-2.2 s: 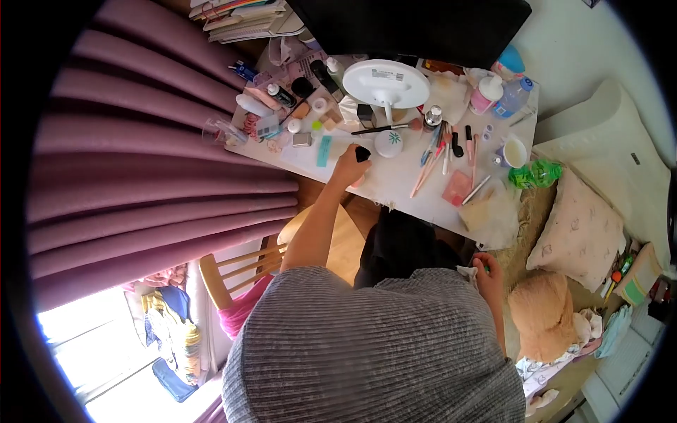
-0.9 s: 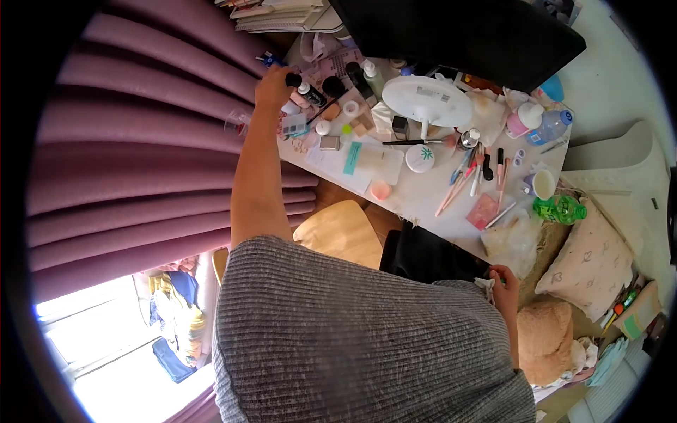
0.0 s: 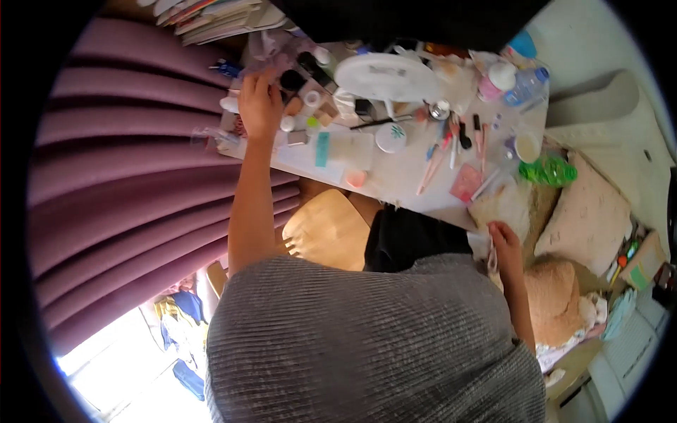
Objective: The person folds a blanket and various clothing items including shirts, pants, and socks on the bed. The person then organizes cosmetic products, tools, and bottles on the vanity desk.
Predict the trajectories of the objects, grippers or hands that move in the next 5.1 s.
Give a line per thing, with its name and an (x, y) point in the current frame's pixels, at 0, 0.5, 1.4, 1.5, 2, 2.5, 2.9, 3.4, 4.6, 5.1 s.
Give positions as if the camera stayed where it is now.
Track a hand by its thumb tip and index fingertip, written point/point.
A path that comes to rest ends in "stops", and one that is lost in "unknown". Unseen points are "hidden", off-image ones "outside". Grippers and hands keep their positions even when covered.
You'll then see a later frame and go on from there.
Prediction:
crumpled white tissue: (481, 249) (455, 250) (457, 250) (460, 244) (439, 221) (289, 122) (274, 50) (284, 60) stops
green bottle cap: hidden (467, 226) (398, 177) (398, 178) (397, 175) (397, 175) (397, 175) (397, 175) (404, 180) (448, 209)
green plastic bottle: (547, 171) (547, 171) (547, 171) (547, 171) (547, 171) (547, 171) (547, 171) (547, 171) (571, 241) (513, 255)
left hand: (281, 88)/(281, 73) (464, 220)/(470, 218) (404, 181)/(401, 168) (409, 183)/(403, 164) (429, 211)/(433, 200) (270, 121)/(273, 118) (266, 59)/(258, 50) (371, 163)/(365, 144) (408, 189)/(411, 174) (510, 265)/(532, 249)
right hand: (493, 227)/(488, 228) (468, 235)/(469, 222) (459, 267)/(461, 241) (465, 259)/(469, 234) (460, 240)/(456, 213) (451, 257)/(442, 235) (457, 257)/(448, 234) (537, 210)/(558, 206) (565, 246)/(580, 245) (513, 278)/(541, 255)

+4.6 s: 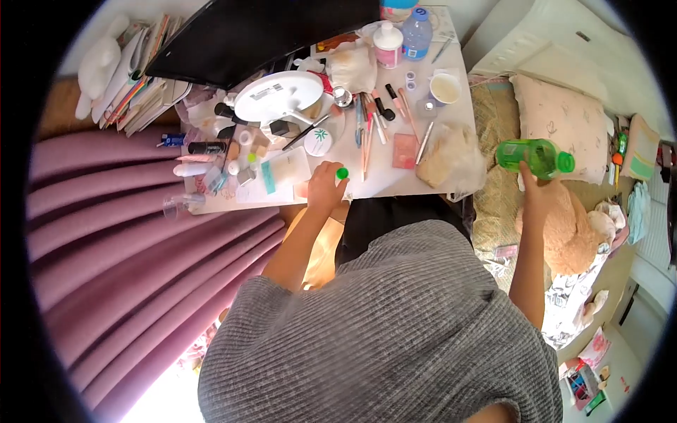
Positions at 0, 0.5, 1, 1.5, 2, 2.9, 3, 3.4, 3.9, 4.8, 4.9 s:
green bottle cap: (342, 173) (378, 182) (446, 199) (453, 195) (457, 230) (424, 291) (435, 272) (397, 187) (371, 275) (361, 325) (367, 321)
green plastic bottle: (532, 158) (457, 197) (471, 207) (482, 206) (469, 223) (441, 249) (407, 250) (418, 179) hidden hidden hidden
left hand: (345, 180)/(343, 166) (434, 207)/(449, 181) (454, 224)/(455, 195) (468, 212)/(457, 199) (454, 239)/(481, 230) (450, 322)/(445, 327) (456, 317)/(475, 297) (393, 205)/(402, 159) (409, 299)/(429, 289) (388, 350)/(403, 353) (387, 356)/(401, 358)
right hand: (522, 165)/(542, 157) (464, 221)/(479, 183) (479, 229)/(499, 196) (492, 221)/(516, 200) (480, 251)/(485, 207) (451, 280)/(421, 231) (444, 278)/(421, 217) (426, 214)/(452, 165) (406, 279)/(387, 222) (409, 294)/(375, 260) (411, 293)/(377, 263)

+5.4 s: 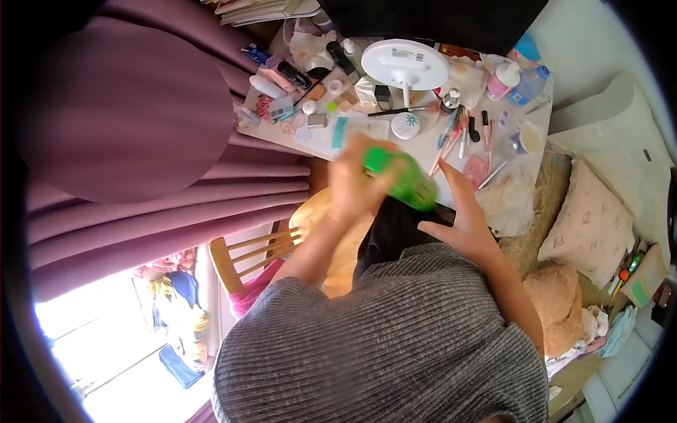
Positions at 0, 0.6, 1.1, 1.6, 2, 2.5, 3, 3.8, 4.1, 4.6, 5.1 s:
green bottle cap: (376, 160) (241, 120) stops
green plastic bottle: (406, 181) (267, 128) stops
slim makeup pencil: hidden hidden hidden (486, 315) (486, 315) (486, 315) (489, 319) (483, 318) (469, 327) (483, 337) (476, 324)
white eyelash curler: hidden hidden hidden (490, 322) (490, 322) (490, 322) (490, 322) (490, 322) (492, 319) (481, 326) (470, 315)
left hand: (390, 159)/(382, 144) (253, 110)/(240, 119) (257, 110)/(244, 124) (386, 206)/(381, 188) (443, 251)/(443, 244) (407, 312)/(406, 303) (424, 341)/(423, 332) (475, 326)/(469, 329) (463, 333)/(458, 334) (483, 340)/(478, 335) (471, 329)/(465, 330)
right hand: (429, 222)/(444, 167) (445, 225)/(446, 198) (455, 230)/(456, 206) (495, 263)/(500, 246) (473, 322)/(473, 319) (484, 328)/(481, 327) (488, 317)/(483, 317) (489, 330)/(490, 330) (493, 327)/(495, 328) (488, 335)/(483, 336) (501, 315)/(499, 318)

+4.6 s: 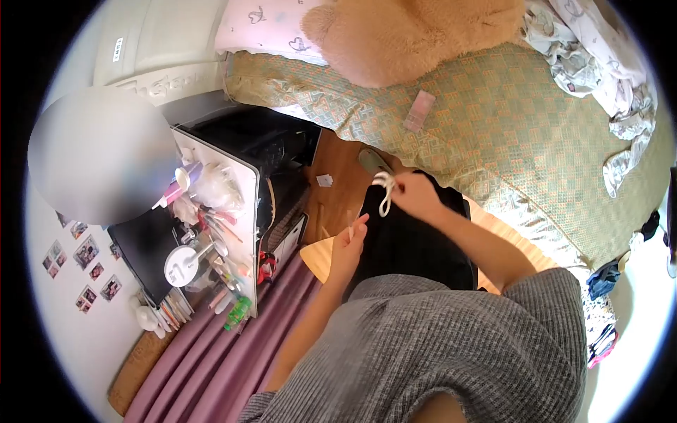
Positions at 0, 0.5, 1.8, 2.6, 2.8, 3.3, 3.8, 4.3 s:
slim makeup pencil: (351, 232) (329, 240) (234, 281) (233, 306) (221, 288) (208, 268) (195, 266) (180, 263)
white eyelash curler: (385, 191) (341, 225) (244, 263) (243, 283) (230, 266) (215, 247) stops
pink rectangular makeup palette: (419, 111) (419, 110) (259, 235) (229, 256) (226, 251) stops
left hand: (363, 226)/(370, 221) (342, 242)/(350, 244) (243, 272)/(249, 268) (244, 293)/(247, 288) (231, 276)/(234, 271) (217, 255)/(221, 249) (223, 245)/(225, 243) (207, 248)/(197, 244)
right hand: (393, 187)/(401, 190) (401, 132)/(420, 125) (251, 259)/(238, 242) (222, 263)/(214, 264) (220, 260)/(213, 261) (225, 247)/(222, 245) (228, 246)/(227, 243) (290, 196)/(291, 190)

